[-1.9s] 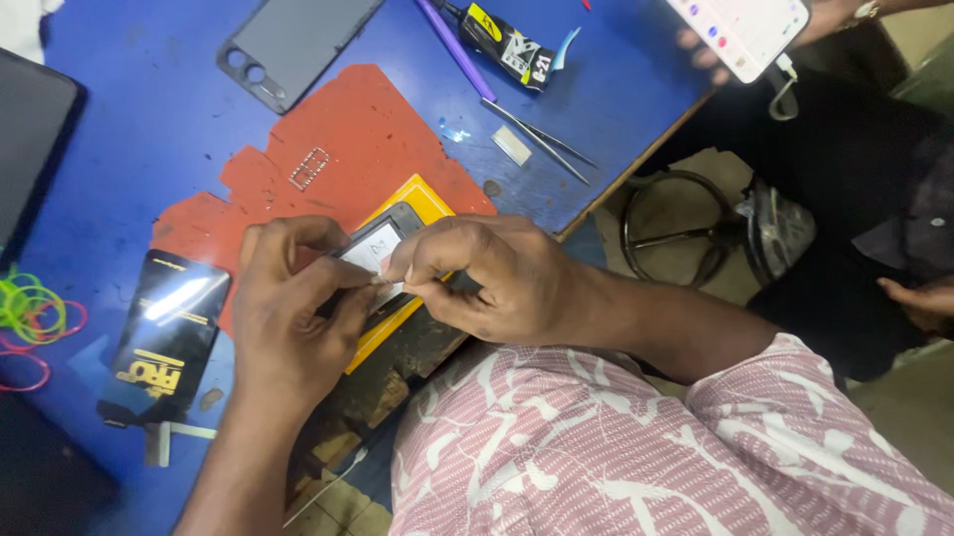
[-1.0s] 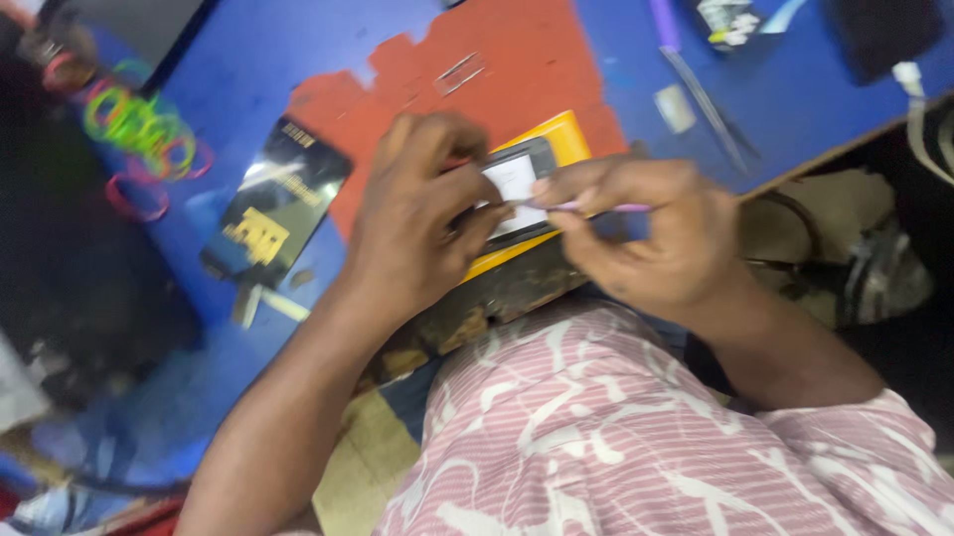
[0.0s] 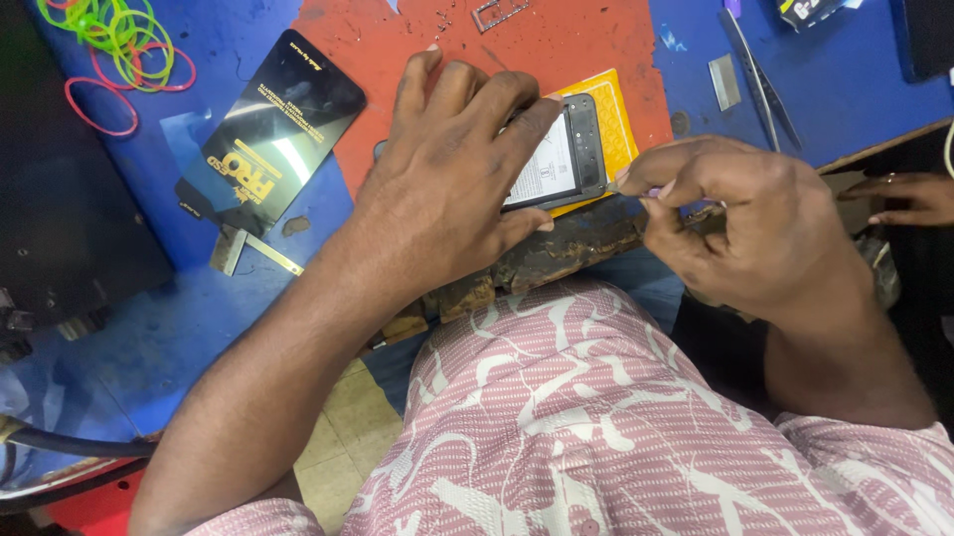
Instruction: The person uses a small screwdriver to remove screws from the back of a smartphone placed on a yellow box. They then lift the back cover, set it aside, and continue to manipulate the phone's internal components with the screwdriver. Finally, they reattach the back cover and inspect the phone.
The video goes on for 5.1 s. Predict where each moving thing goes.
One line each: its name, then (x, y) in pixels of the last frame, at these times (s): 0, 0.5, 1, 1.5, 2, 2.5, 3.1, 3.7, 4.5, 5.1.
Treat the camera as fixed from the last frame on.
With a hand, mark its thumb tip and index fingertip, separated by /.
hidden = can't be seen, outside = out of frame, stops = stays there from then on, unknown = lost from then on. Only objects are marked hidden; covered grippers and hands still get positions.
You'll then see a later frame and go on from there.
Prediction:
purple precision screwdriver: (656, 192) (648, 186) (641, 182) (596, 85) outside outside (633, 38) (719, 43) (633, 72) (650, 67)
left hand: (539, 233)/(552, 102) (537, 237)/(552, 103) (464, 108)/(473, 59) (401, 68)/(410, 57) (367, 18)/outside (477, 99)/(470, 30) (503, 112)/(489, 101) (496, 128)/(490, 109) (512, 176)/(521, 167) (501, 178)/(523, 158)
right hand: (634, 195)/(691, 175) (625, 207)/(672, 174) (622, 213)/(657, 183) (619, 218)/(639, 181) outside (583, 20)/outside (595, 62)/outside (657, 56)/outside (597, 101)/(632, 39) (601, 101)/(640, 30)

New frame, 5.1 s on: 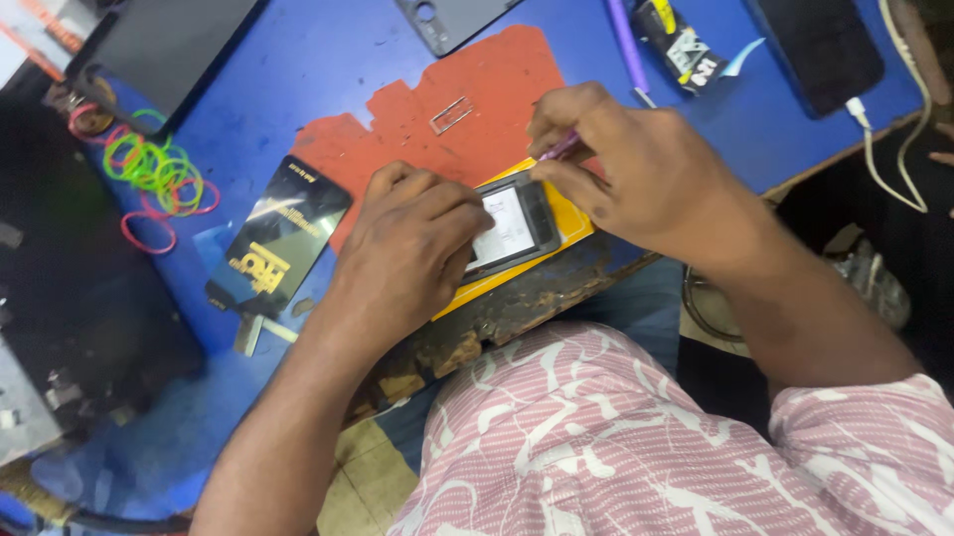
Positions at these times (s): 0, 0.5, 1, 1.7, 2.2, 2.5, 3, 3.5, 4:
purple precision screwdriver: (563, 144) (565, 151) (553, 150) (556, 148) (547, 157) (543, 152) (578, 130) (548, 200) (543, 211)
left hand: (469, 243)/(484, 225) (468, 240)/(481, 225) (471, 245)/(481, 231) (471, 245)/(481, 235) (475, 243)/(484, 233) (474, 243)/(485, 233) (473, 231)/(478, 223) (480, 233)/(459, 217) (474, 232)/(462, 221)
right hand: (533, 174)/(547, 121) (540, 165)/(553, 130) (531, 173)/(537, 134) (528, 172)/(542, 134) (530, 176)/(536, 139) (530, 173)/(531, 130) (548, 151)/(564, 90) (533, 211)/(567, 171) (516, 217)/(551, 190)

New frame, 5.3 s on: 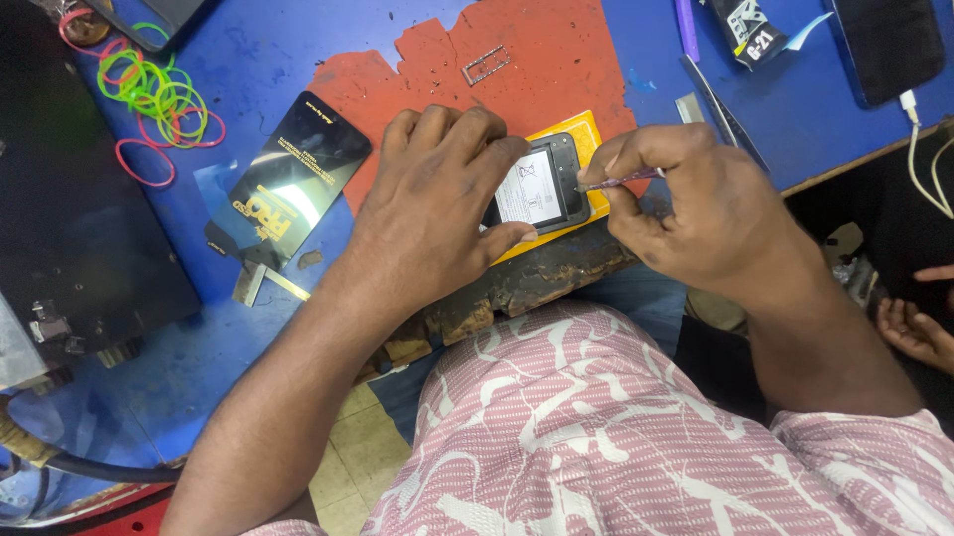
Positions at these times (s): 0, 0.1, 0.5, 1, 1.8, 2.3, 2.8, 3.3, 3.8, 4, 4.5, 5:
purple precision screwdriver: (623, 179) (623, 181) (614, 173) (620, 170) (611, 177) (613, 186) (612, 186) (772, 105) (687, 73) (608, 38) (557, 2) (610, 86)
left hand: (523, 242)/(519, 145) (523, 241)/(518, 144) (522, 244)/(517, 146) (522, 245)/(521, 146) (523, 243)/(522, 145) (523, 242)/(522, 145) (522, 243)/(520, 146) (555, 251)/(585, 173) (546, 251)/(573, 182) (532, 248)/(529, 150) (477, 134)/(451, 100) (510, 161)/(497, 143)
right hand: (599, 185)/(633, 154) (594, 190)/(627, 154) (584, 198)/(610, 156) (586, 195)/(611, 156) (576, 196)/(603, 153) (590, 197)/(597, 165) (576, 199)/(589, 170) (723, 96)/(814, 56) (649, 79)/(722, 39) (584, 53)/(628, 3) (546, 21)/outside (589, 101)/(652, 26)

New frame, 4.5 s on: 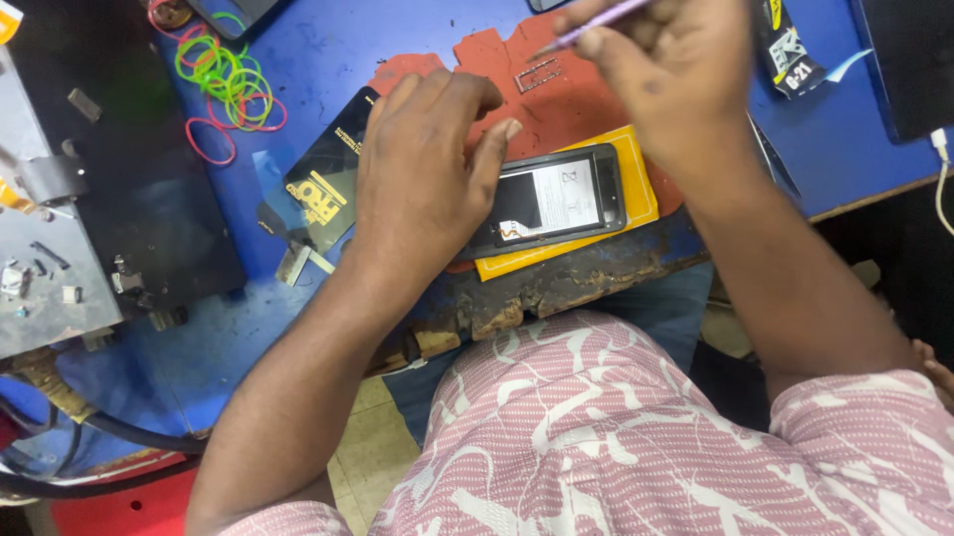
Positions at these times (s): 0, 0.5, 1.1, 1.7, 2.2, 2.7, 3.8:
purple precision screwdriver: (599, 21) (645, 98) (642, 136) (658, 159) (655, 165) (651, 163) (663, 161)
left hand: (516, 134)/(496, 101) (547, 160)/(537, 142) (544, 168)/(535, 156) (558, 254)/(557, 140) (557, 256)/(553, 144) (557, 253)/(555, 145) (515, 265)/(531, 150)
right hand: (587, 38)/(597, 9) (625, 109)/(686, 47) (611, 146)/(675, 99) (636, 170)/(671, 135) (625, 174)/(650, 149) (621, 169)/(646, 139) (637, 177)/(652, 131)

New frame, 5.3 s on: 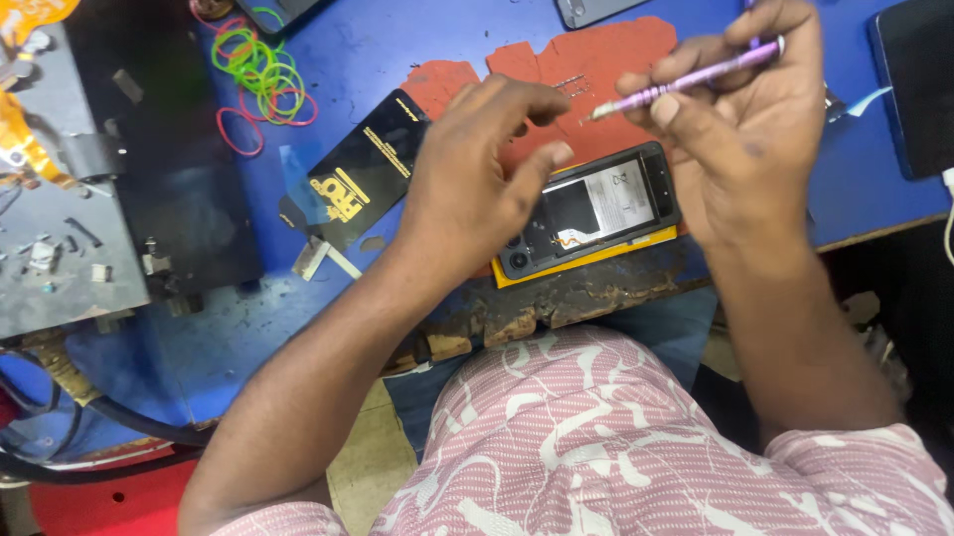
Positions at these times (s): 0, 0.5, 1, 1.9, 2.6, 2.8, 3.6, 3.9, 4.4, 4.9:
purple precision screwdriver: (689, 80) (685, 137) (683, 144) (569, 261) (550, 259) hidden hidden hidden (609, 36) (641, 89)
left hand: (561, 148)/(552, 111) (572, 170)/(562, 156) (569, 173)/(560, 161) (492, 198)/(503, 179) (496, 195)/(508, 185) (506, 202)/(510, 181) (517, 205)/(524, 182) (519, 201)/(520, 182) (465, 94)/(474, 83) (533, 137)/(519, 111)
right hand: (659, 92)/(733, 31) (652, 145)/(738, 106) (647, 152)/(724, 131) (566, 274)/(585, 268) (543, 284)/(557, 248) (540, 283)/(551, 264) (556, 287)/(536, 264) (550, 285)/(545, 266) (587, 54)/(621, 2) (616, 101)/(680, 72)

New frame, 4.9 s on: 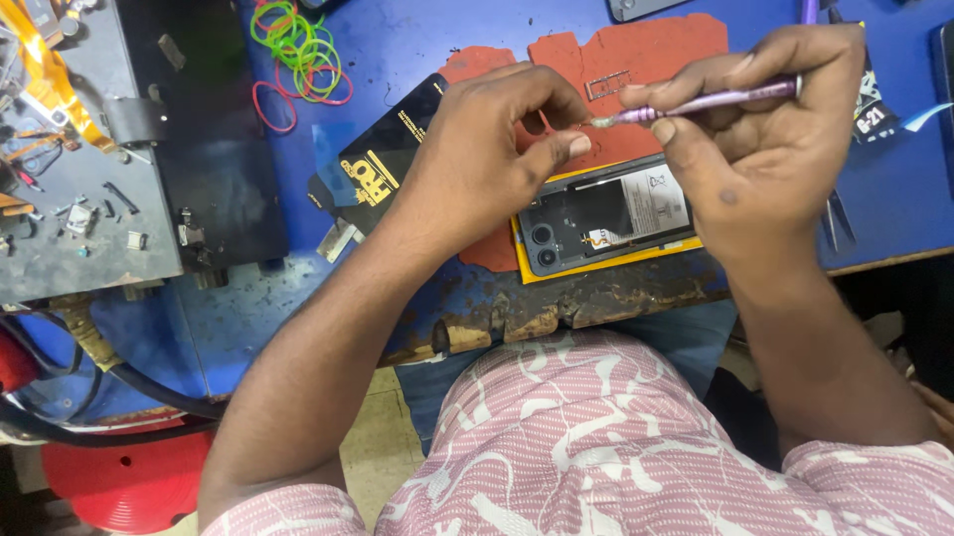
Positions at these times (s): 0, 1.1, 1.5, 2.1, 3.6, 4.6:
purple precision screwdriver: (698, 103) (580, 177) (560, 177) (581, 190) (661, 51) (722, 84)
left hand: (579, 142)/(568, 116) (472, 41)/(465, 55) (467, 48)/(473, 58) (481, 41)/(492, 36) (493, 58)/(506, 39) (582, 129)/(571, 116)
right hand: (669, 113)/(743, 89) (567, 188)/(584, 155) (561, 201)/(558, 178) (548, 194)/(557, 167) (637, 74)/(676, 17) (676, 96)/(776, 40)

